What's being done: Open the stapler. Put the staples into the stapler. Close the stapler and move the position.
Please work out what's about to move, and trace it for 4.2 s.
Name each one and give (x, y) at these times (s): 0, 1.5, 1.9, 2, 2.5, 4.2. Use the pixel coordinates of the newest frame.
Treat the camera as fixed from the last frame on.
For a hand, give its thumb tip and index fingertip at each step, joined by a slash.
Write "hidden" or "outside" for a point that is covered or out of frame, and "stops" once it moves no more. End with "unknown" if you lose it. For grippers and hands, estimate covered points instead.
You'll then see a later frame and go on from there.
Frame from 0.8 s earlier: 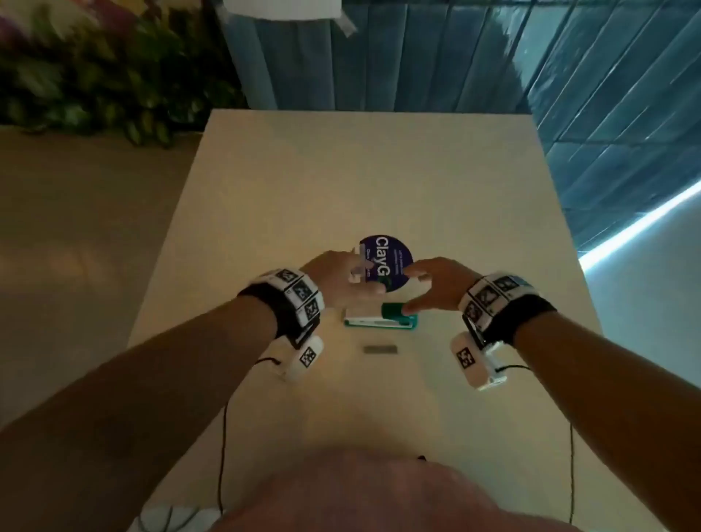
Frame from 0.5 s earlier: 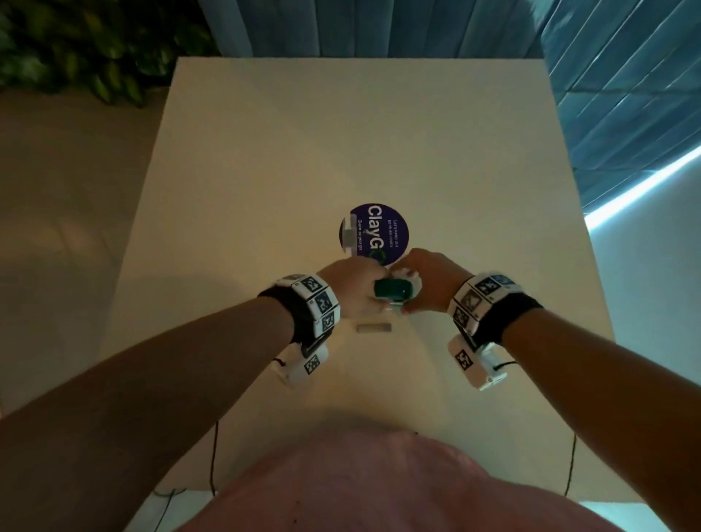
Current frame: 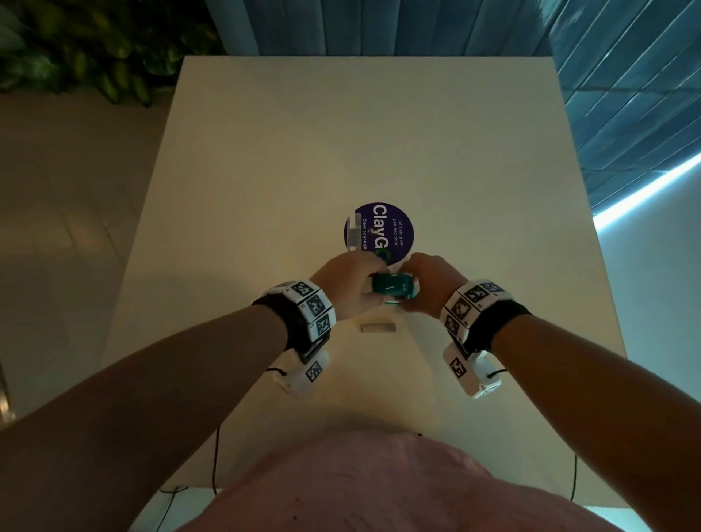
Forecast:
green and white stapler: (386, 286) (351, 291) (348, 290) (347, 290) (346, 291) (391, 288)
strip of metal staples: (378, 327) hidden (389, 294) (388, 286) (387, 289) hidden
left hand: (382, 298)/(385, 281) (291, 306)/(288, 284) (291, 304)/(287, 286) (291, 304)/(287, 286) (291, 305)/(288, 286) (396, 301)/(396, 277)
right hand: (402, 305)/(399, 279) (380, 333)/(370, 320) (380, 293)/(370, 288) (384, 288)/(373, 284) (380, 286)/(368, 274) (402, 308)/(400, 282)

